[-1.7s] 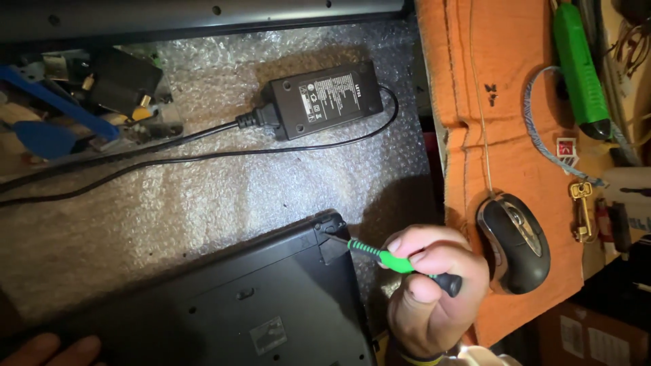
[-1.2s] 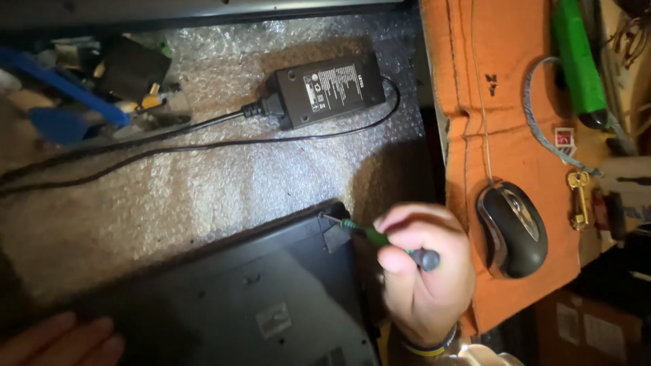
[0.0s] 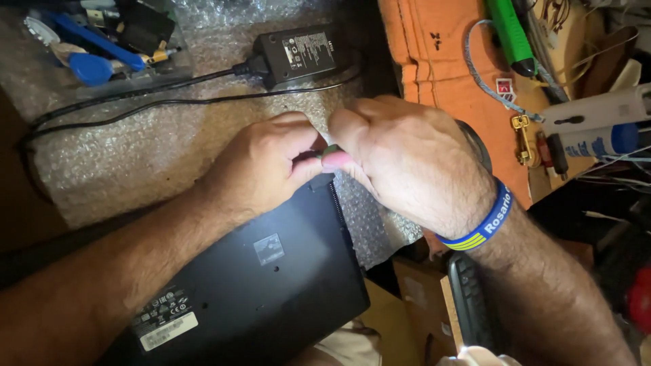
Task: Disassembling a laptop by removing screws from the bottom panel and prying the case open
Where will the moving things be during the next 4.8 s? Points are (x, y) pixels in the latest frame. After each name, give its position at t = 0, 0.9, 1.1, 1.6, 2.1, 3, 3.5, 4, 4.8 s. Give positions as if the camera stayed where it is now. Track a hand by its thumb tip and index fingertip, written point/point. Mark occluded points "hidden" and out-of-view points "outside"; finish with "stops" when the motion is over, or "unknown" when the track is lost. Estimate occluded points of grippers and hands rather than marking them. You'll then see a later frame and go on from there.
green and black precision screwdriver: (332, 151) hidden hidden hidden (332, 149) (335, 154) (336, 156) (326, 161) (378, 158)
left hand: (343, 166)/(308, 158) (333, 155)/(332, 137) (338, 174)/(314, 150) (322, 157)/(329, 137) (342, 170)/(317, 148) (309, 154)/(335, 146) (278, 144)/(311, 139) (279, 150)/(310, 146) (315, 156)/(310, 157)
right hand: (317, 174)/(359, 139) (369, 146)/(322, 143) (329, 151)/(354, 132) (352, 148)/(328, 148) (313, 174)/(348, 124) (311, 179)/(340, 124) (319, 188)/(332, 137) (335, 169)/(352, 145) (370, 169)/(383, 150)

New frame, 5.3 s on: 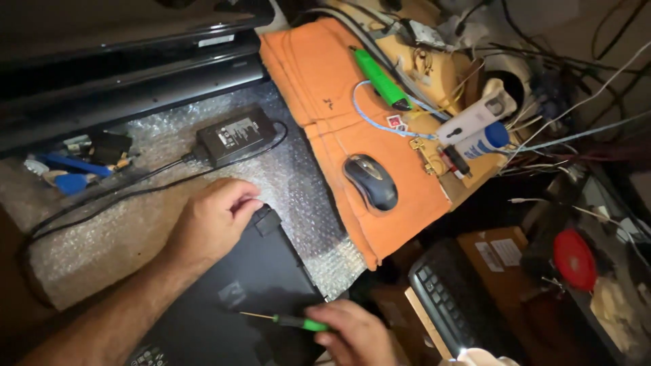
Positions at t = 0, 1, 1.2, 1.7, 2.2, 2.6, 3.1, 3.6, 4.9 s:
green and black precision screwdriver: (310, 324) (281, 318) (281, 317) (286, 319) (351, 286) (339, 279) (326, 266) (330, 271) (338, 282)
left hand: (257, 202)/(256, 197) (315, 106)/(330, 95) (319, 96)/(331, 85) (262, 239)/(279, 219) (252, 243)/(276, 219) (254, 238)/(273, 220) (241, 228)/(258, 207) (266, 236)/(255, 225) (288, 198)/(293, 200)
right hand: (317, 336)/(310, 311) (290, 328)/(280, 307) (290, 327)/(281, 307) (294, 327)/(292, 315) (362, 295)/(366, 282) (348, 286)/(351, 277) (323, 267)/(332, 261) (328, 281)/(342, 261) (340, 290)/(341, 276)

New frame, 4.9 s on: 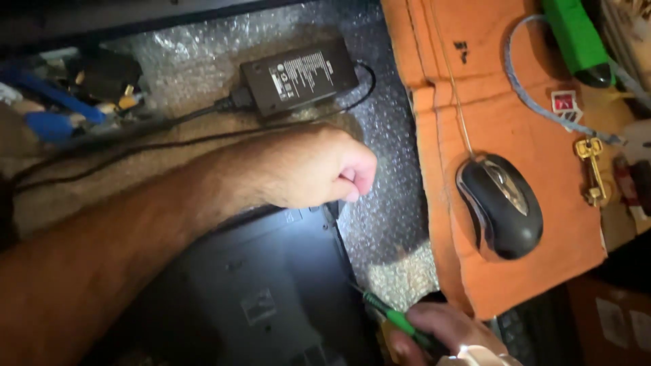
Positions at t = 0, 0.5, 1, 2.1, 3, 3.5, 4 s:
green and black precision screwdriver: (398, 319) (397, 319) (397, 319) (384, 309) (379, 307) (373, 309) hidden
left hand: (356, 195)/(363, 197) (356, 200)/(363, 205) (345, 214)/(343, 224) (370, 302)/(381, 296) (364, 304)/(376, 295) (357, 307)/(364, 301) (378, 313)/(361, 299)

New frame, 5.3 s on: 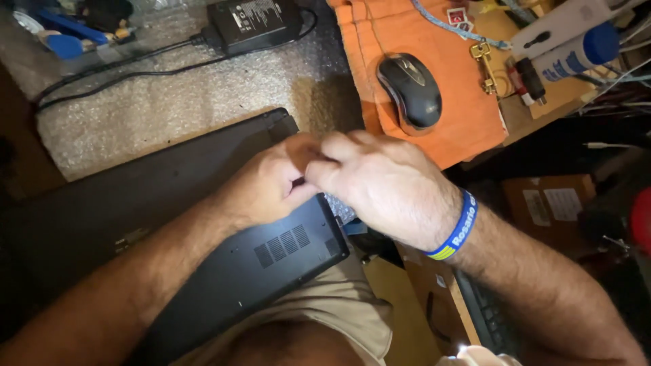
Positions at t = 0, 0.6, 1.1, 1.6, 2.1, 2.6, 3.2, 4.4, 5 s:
green and black precision screwdriver: hidden hidden hidden hidden hidden (344, 170) (346, 173) (322, 175) hidden
left hand: (328, 184)/(330, 172) (330, 190)/(326, 168) (340, 184)/(325, 166) (282, 160)/(309, 146) (279, 169)/(302, 160) (281, 165)/(311, 157) (283, 170)/(318, 159) (283, 162)/(306, 155) (278, 163)/(303, 155)
right hand: (349, 185)/(312, 169) (335, 186)/(319, 180) (307, 193)/(346, 168) (323, 183)/(353, 160) (356, 179)/(326, 175) (356, 175)/(337, 167) (355, 179)/(338, 165) (355, 183)/(335, 176) (358, 176)/(330, 171)

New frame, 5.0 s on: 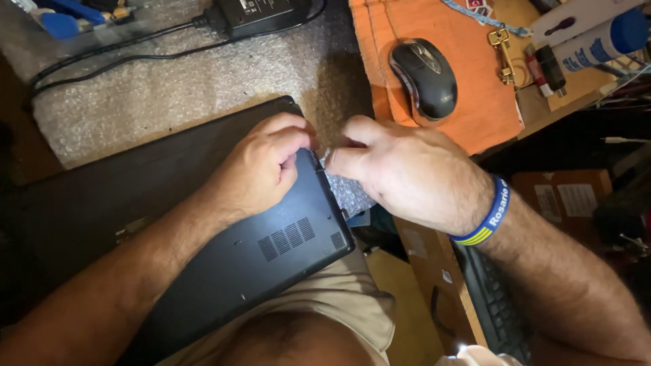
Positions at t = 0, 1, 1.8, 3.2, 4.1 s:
right hand: (367, 170)/(338, 165) (350, 169)/(343, 158) (366, 175)/(348, 158) (361, 157)/(348, 152) (365, 173)/(350, 156)

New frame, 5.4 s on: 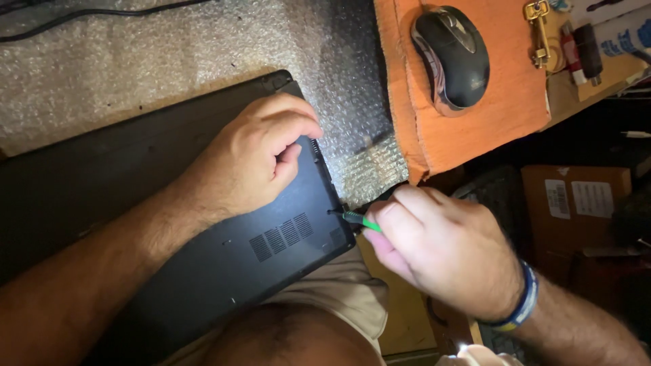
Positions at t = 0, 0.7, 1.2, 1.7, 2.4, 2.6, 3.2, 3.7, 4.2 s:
green and black precision screwdriver: (369, 224) hidden hidden hidden hidden hidden (360, 227) (355, 227) (350, 227)
left hand: (285, 144)/(316, 135) (345, 229)/(342, 222) (363, 253)/(367, 208) (364, 247)/(346, 204) (350, 233)/(367, 216) (361, 226)/(344, 217) (359, 230)/(350, 229) (325, 234)/(350, 182) (326, 239)/(347, 178)
right hand: (369, 230)/(384, 220) (345, 241)/(371, 239) (328, 248)/(377, 231) (364, 239)/(368, 242) (365, 241)/(354, 244) (372, 237)/(363, 238) (373, 249)/(343, 240) (378, 235)/(363, 232) (380, 237)/(367, 227)

